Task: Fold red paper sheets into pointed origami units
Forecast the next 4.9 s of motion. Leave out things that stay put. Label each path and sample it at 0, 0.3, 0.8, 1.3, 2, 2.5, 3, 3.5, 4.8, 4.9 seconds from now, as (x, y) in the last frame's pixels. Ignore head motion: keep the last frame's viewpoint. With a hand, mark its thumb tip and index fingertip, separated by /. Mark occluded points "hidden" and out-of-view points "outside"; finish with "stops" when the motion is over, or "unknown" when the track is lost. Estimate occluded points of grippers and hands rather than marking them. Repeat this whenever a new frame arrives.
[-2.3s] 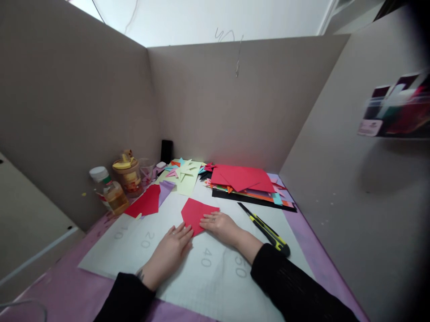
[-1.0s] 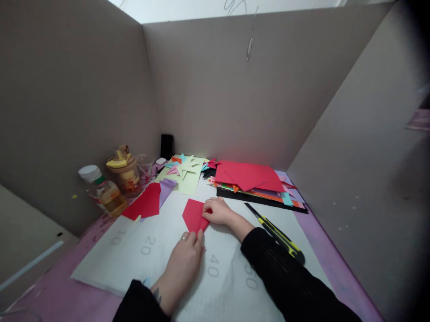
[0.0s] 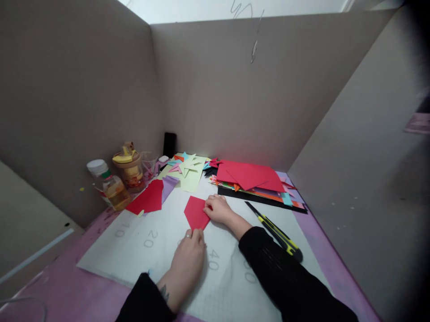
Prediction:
left hand: (197, 244)/(202, 241) (198, 245)/(201, 244) (199, 248)/(201, 248) (197, 252)/(199, 244) (194, 256)/(201, 243) (196, 254)/(200, 236) (199, 255)/(202, 236) (199, 255)/(202, 238) (203, 244)/(200, 249) (204, 243)/(201, 247)
right hand: (205, 208)/(208, 212) (205, 208)/(207, 212) (205, 208)/(207, 211) (205, 208)/(207, 211) (202, 223)/(202, 226) (201, 224)/(201, 226) (199, 222)/(200, 224) (199, 222)/(200, 224) (206, 206)/(211, 208) (206, 205)/(210, 208)

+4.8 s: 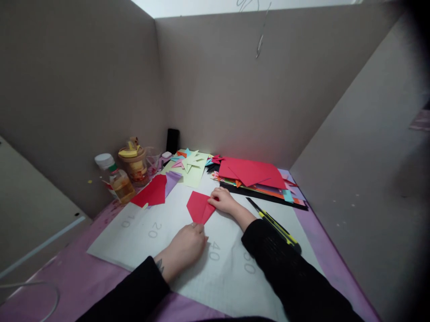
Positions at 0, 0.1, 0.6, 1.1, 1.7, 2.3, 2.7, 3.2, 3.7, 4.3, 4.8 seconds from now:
folded red paper sheet: (200, 207) (200, 207) (200, 205) (200, 205) (203, 204) (203, 205) (202, 208) (200, 211) (197, 210) stops
left hand: (205, 236)/(202, 240) (206, 235)/(203, 239) (204, 223)/(205, 225) (202, 225)/(205, 214) (203, 227)/(204, 210) (205, 231)/(204, 208) (199, 244)/(202, 209) (184, 212)/(183, 200) (187, 216)/(195, 211) (190, 223)/(193, 224) (189, 223)/(192, 222)
right hand: (208, 200)/(213, 203) (208, 200)/(212, 203) (207, 200)/(211, 203) (207, 199)/(211, 202) (211, 229)/(203, 225) (227, 205)/(224, 196) (209, 234)/(198, 227) (213, 237)/(198, 239) (213, 232)/(202, 231) (203, 282)/(187, 281) unknown

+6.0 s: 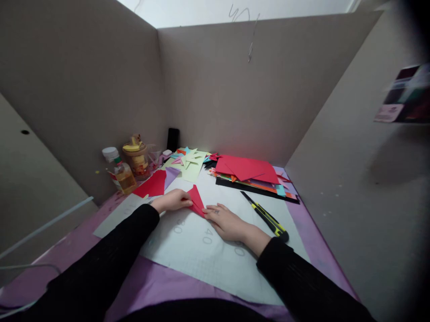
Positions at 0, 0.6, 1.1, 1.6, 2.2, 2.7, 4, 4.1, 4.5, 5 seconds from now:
right hand: (213, 224)/(202, 220) (210, 229)/(197, 221) (211, 229)/(200, 222) (211, 230)/(206, 230) (211, 231)/(200, 218) (211, 232)/(202, 225) (211, 234)/(204, 229) (211, 233)/(204, 230) (209, 236)/(205, 234) (207, 237)/(208, 236)

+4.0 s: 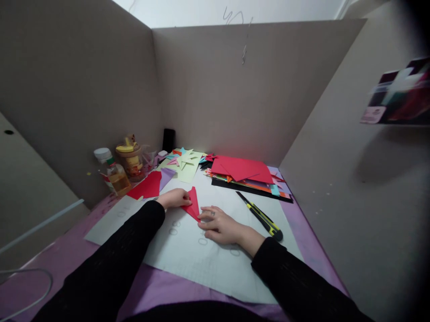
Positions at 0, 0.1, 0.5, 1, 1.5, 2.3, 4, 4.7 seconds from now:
left hand: (191, 204)/(186, 206) (190, 204)/(186, 206) (190, 204)/(186, 206) (190, 204)/(185, 206) (189, 204)/(182, 197) (182, 206)/(188, 196) (190, 205)/(195, 196) (190, 205)/(194, 194)
right hand: (206, 235)/(199, 231) (206, 234)/(199, 232) (204, 237)/(201, 236) (203, 239)/(204, 237) (199, 253)/(199, 239) (198, 254)/(192, 235) (203, 242)/(200, 239) (190, 236)/(189, 219)

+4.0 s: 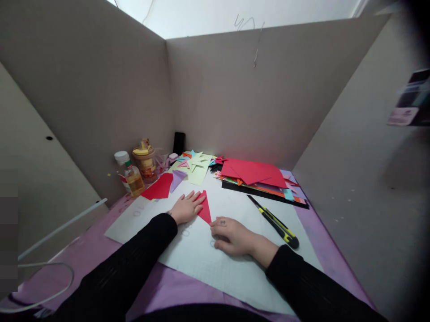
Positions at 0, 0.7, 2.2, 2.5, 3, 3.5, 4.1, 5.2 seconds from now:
folded red paper sheet: (204, 207) (203, 203) (200, 205) (200, 206) (217, 187) (225, 183) (196, 190) (200, 186)
left hand: (201, 207)/(206, 197) (201, 206)/(204, 196) (192, 206)/(189, 191) (191, 202)/(189, 188) (213, 203)/(209, 212) (211, 203)/(209, 205) (203, 194)/(201, 195) (205, 196)/(204, 194)
right hand: (215, 244)/(213, 240) (202, 237)/(200, 221) (205, 204)/(212, 194) (202, 210)/(206, 198) (212, 196)/(218, 190) (218, 192)/(223, 187) (210, 200)/(214, 198) (207, 202)/(207, 201)

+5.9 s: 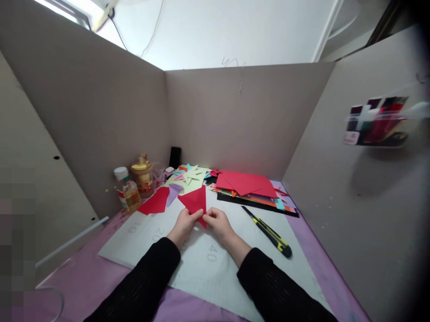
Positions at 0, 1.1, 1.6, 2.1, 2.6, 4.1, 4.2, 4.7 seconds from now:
folded red paper sheet: (196, 201) (194, 201) (189, 198) (206, 206) (216, 206) (217, 201) stops
left hand: (203, 211)/(203, 210) (201, 210)/(200, 208) (195, 204)/(194, 204) (207, 217)/(205, 208) (205, 215)/(203, 213) (202, 212)/(205, 210) (203, 213)/(207, 212) (204, 212)/(202, 211)
right hand: (203, 216)/(208, 220) (203, 216)/(206, 221) (200, 224)/(204, 228) (205, 212)/(207, 216) (209, 210)/(208, 212) (209, 209)/(211, 209) (210, 209)/(212, 208) (207, 210)/(211, 213)

